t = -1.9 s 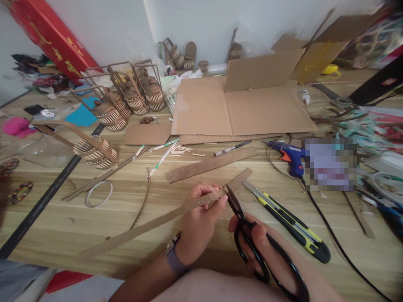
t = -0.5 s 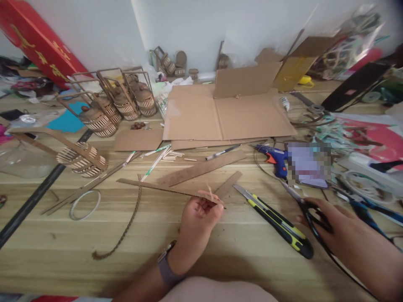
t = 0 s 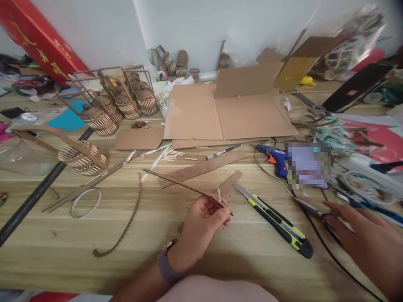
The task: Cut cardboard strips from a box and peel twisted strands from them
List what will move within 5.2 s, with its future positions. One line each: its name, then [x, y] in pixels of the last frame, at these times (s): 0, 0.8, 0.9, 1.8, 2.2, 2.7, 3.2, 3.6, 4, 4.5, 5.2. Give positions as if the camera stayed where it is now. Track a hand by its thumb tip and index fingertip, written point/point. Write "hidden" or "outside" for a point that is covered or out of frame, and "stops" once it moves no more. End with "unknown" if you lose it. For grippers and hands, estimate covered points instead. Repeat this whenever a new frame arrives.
long narrow cardboard strip: [189, 189] [202, 169] [202, 172] [209, 173] [210, 174] [214, 177] [213, 177] [215, 182] [216, 183] [222, 182] [227, 175]
left hand: [234, 209]/[224, 205] [226, 200]/[224, 204] [225, 200]/[225, 202] [223, 201]/[224, 221] [226, 216]/[224, 217] [219, 216]/[221, 224] [218, 215]/[219, 224] [221, 217]/[222, 227] [220, 219]/[222, 229] [221, 221]/[222, 232] [223, 214]/[224, 222]
right hand: [327, 215]/[320, 208] [226, 209]/[221, 215] [227, 209]/[222, 214] [228, 209]/[224, 209] [229, 212]/[226, 214] [228, 214]/[225, 217] [230, 215]/[227, 216] [229, 215]/[226, 219] [233, 213]/[230, 219] [236, 208]/[238, 221] [235, 216]/[230, 218]

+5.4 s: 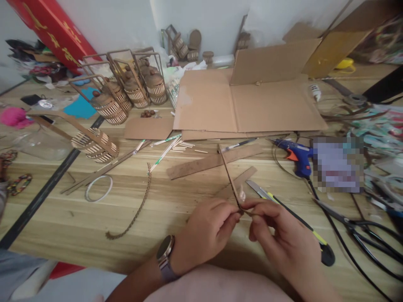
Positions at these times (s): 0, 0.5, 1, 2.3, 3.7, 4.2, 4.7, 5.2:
long narrow cardboard strip: [229, 177] [233, 180] [240, 191] [238, 180] [237, 175] [244, 170] [231, 177] [231, 179]
left hand: [239, 214]/[240, 221] [239, 215]/[241, 222] [262, 241]/[255, 243] [234, 218]/[235, 231] [233, 206]/[234, 222] [235, 204]/[233, 224] [238, 211]/[234, 223] [236, 214]/[240, 223]
right hand: [255, 212]/[253, 221] [245, 222]/[245, 214] [264, 235]/[260, 235] [248, 215]/[248, 221] [245, 209]/[243, 210] [244, 208]/[239, 203] [242, 208]/[238, 209] [247, 208]/[244, 213]

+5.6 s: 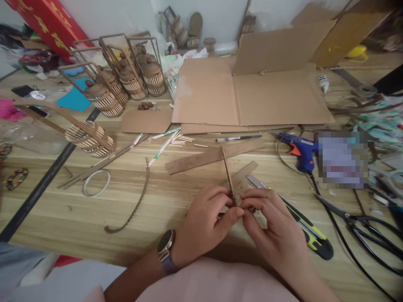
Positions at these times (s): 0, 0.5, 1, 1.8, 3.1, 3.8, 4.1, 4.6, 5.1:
long narrow cardboard strip: [229, 174] [234, 174] [229, 170] [244, 180] [234, 175] [228, 175] [229, 178] [230, 176] [230, 174]
small cardboard scrap with tape: hidden hidden [257, 193] [249, 209] [295, 195] stops
left hand: [242, 208]/[237, 213] [235, 208]/[236, 216] [223, 199]/[227, 209] [236, 204]/[241, 215] [235, 194]/[235, 207] [232, 208]/[236, 215] [232, 212]/[235, 219] [231, 207]/[235, 211] [225, 204]/[228, 216]
right hand: [246, 206]/[242, 210] [245, 206]/[243, 210] [259, 201]/[253, 200] [250, 207]/[249, 216] [295, 193]/[293, 187] [241, 210]/[238, 210] [246, 207]/[243, 210] [240, 210]/[236, 209] [236, 210]/[231, 209]

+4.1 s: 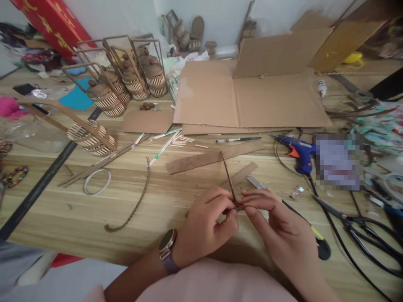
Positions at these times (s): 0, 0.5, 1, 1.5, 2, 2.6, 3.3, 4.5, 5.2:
long narrow cardboard strip: [229, 178] [231, 176] [231, 174] [227, 173] [226, 172] [229, 169] [239, 173] [239, 170] [236, 175]
left hand: [232, 211]/[236, 218] [232, 206]/[235, 210] [225, 203]/[228, 215] [231, 202]/[233, 206] [228, 203]/[231, 182] [228, 207]/[231, 178] [227, 208]/[228, 176] [228, 205]/[228, 174] [225, 209]/[230, 175]
right hand: [246, 206]/[243, 209] [240, 209]/[237, 209] [236, 209]/[231, 208] [241, 208]/[238, 206] [242, 209]/[232, 210] [243, 210]/[236, 213] [242, 210]/[234, 212] [236, 215]/[238, 200] [243, 211]/[237, 216]

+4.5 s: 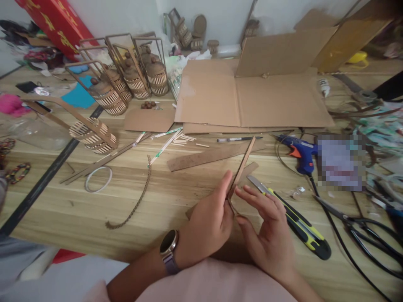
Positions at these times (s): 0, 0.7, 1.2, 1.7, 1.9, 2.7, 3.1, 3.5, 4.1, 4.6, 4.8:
long narrow cardboard strip: [241, 169] [237, 174] [238, 171] [232, 175] [243, 177] [234, 178] [239, 174] [233, 177] [238, 179] [237, 178] [232, 179]
right hand: [237, 214]/[239, 199] [244, 210]/[237, 215] [234, 213]/[238, 200] [243, 211]/[233, 215] [246, 211]/[237, 216] [243, 211]/[232, 212] [241, 212]/[237, 210] [242, 210]/[233, 212] [246, 212]/[238, 218] [242, 210]/[235, 209] [242, 210]/[235, 214]

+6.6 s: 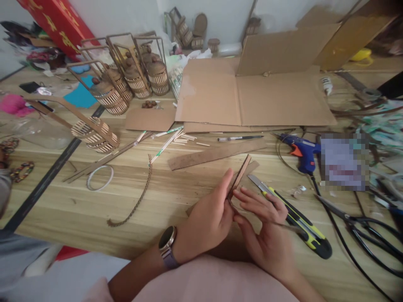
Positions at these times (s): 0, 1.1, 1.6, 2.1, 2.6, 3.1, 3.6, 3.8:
long narrow cardboard strip: [237, 182] [235, 186] [239, 185] [237, 188] stops

